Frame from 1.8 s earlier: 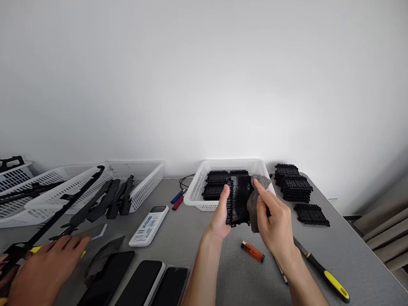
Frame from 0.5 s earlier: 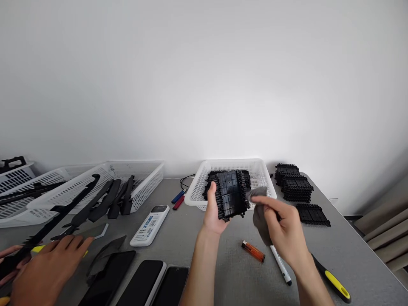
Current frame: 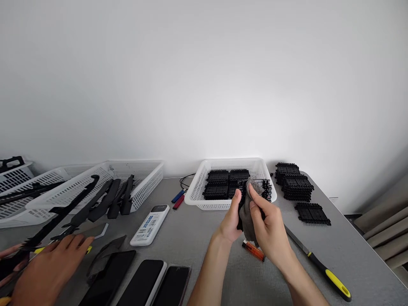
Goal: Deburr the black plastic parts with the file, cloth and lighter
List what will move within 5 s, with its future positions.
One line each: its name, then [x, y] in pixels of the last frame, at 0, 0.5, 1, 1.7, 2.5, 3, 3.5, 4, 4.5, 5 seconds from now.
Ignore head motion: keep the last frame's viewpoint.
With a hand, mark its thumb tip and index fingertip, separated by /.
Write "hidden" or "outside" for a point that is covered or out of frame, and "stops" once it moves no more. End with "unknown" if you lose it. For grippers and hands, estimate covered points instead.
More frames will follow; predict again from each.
black ribbed plastic plate: [243, 204] [240, 194] [238, 195] [240, 193] [239, 193] [236, 199] [234, 197] [238, 202] [222, 194] [242, 204]
gray abrasive cloth: [249, 212] [240, 209] [264, 209] [236, 212] [238, 208] [248, 212] [262, 200] [261, 204] [259, 240] [259, 203]
left hand: [239, 189]/[258, 189] [222, 182]/[244, 182] [221, 182]/[242, 181] [229, 184]/[243, 183] [229, 182]/[245, 185] [225, 180]/[240, 181] [232, 186]/[227, 175] [240, 192]/[236, 181] [221, 183]/[218, 179] [240, 191]/[239, 182]
right hand: [252, 205]/[246, 185] [244, 226]/[229, 210] [270, 203]/[255, 193] [241, 227]/[227, 210] [244, 226]/[228, 214] [256, 211]/[238, 197] [267, 198]/[256, 181] [261, 202]/[250, 186] [258, 218]/[244, 217] [263, 200]/[258, 176]

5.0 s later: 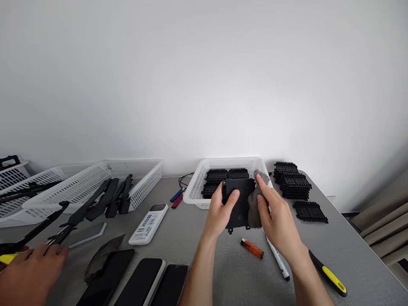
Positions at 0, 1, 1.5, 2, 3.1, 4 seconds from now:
black ribbed plastic plate: [240, 203] [242, 204] [229, 198] [240, 203] [235, 196] hidden
gray abrasive cloth: [256, 201] [260, 202] [246, 214] [255, 199] [269, 191] [239, 213]
left hand: [238, 190]/[237, 181] [232, 186]/[236, 182] [217, 181]/[223, 181] [219, 184]/[228, 180] [221, 182]/[220, 180] unknown
right hand: [261, 198]/[256, 175] [266, 197]/[257, 176] [251, 222]/[229, 213] [262, 198]/[253, 176] [276, 191]/[265, 180] [256, 218]/[236, 216]

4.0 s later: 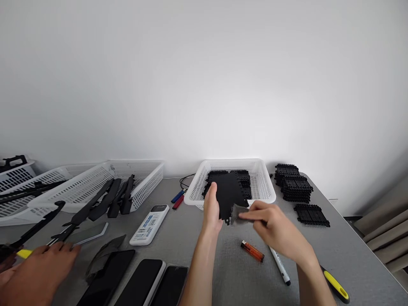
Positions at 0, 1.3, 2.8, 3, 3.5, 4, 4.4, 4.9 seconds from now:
black ribbed plastic plate: hidden [240, 195] [232, 194] [231, 193] [228, 188] [230, 192] [238, 193] [243, 185]
gray abrasive cloth: [240, 214] [262, 200] [250, 188] [251, 190] [266, 210] [234, 250] stops
right hand: [257, 219]/[237, 218] [259, 186]/[256, 178] [251, 199]/[240, 189] [251, 202]/[240, 195] [269, 197]/[259, 200] [238, 220]/[238, 226] [253, 195]/[242, 193] [256, 191]/[249, 185]

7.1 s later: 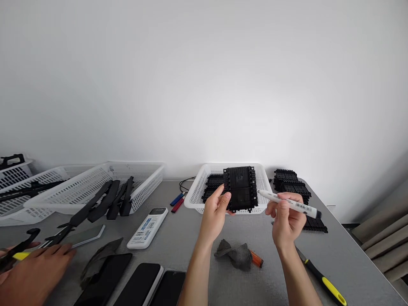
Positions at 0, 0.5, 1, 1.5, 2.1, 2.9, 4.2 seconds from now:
black ribbed plastic plate: [240, 188] [243, 189] [244, 189] [246, 190] [244, 193] [246, 194] [252, 199]
white marker pen: [288, 203] [267, 201] [266, 201] [267, 202] [276, 210] [271, 212] [271, 198]
left hand: [230, 192]/[228, 182] [235, 192]/[233, 185] [234, 193]/[230, 184] [238, 195]/[234, 184] [234, 193]/[230, 183] [236, 195]/[234, 184] [243, 198]/[242, 188]
right hand: [283, 200]/[279, 201] [254, 202]/[250, 205] [253, 202]/[252, 212] [254, 203]/[255, 214] [259, 205]/[259, 204] [256, 205]/[254, 205] [262, 197]/[258, 184]

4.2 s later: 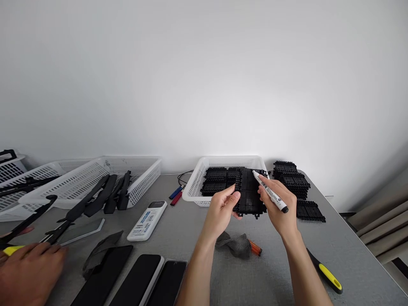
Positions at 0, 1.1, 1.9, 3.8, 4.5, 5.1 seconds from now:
black ribbed plastic plate: [250, 192] [242, 191] [279, 244] [238, 189] stops
white marker pen: [270, 191] [288, 255] [299, 262] stops
left hand: [241, 191]/[240, 181] [233, 188]/[232, 178] [259, 225]/[264, 223] [230, 186]/[227, 183] stops
right hand: [260, 191]/[257, 177] [293, 268]/[281, 250] [286, 209]/[280, 223] [242, 189]/[246, 187] unknown

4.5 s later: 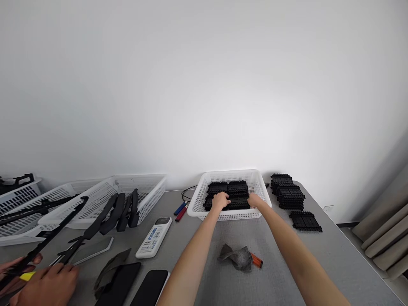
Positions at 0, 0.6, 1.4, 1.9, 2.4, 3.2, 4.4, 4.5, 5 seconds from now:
black ribbed plastic plate: [305, 221] [305, 221] [305, 221] [305, 221] [301, 222] [305, 221] [250, 229] [245, 228] [237, 223]
left hand: [230, 200]/[227, 197] [228, 199]/[226, 196] [235, 204]/[234, 199] [235, 194]/[234, 192] [227, 237]/[225, 250] [235, 284]/[236, 300] [238, 236]/[239, 231] [234, 234]/[233, 232] [228, 234]/[227, 231]

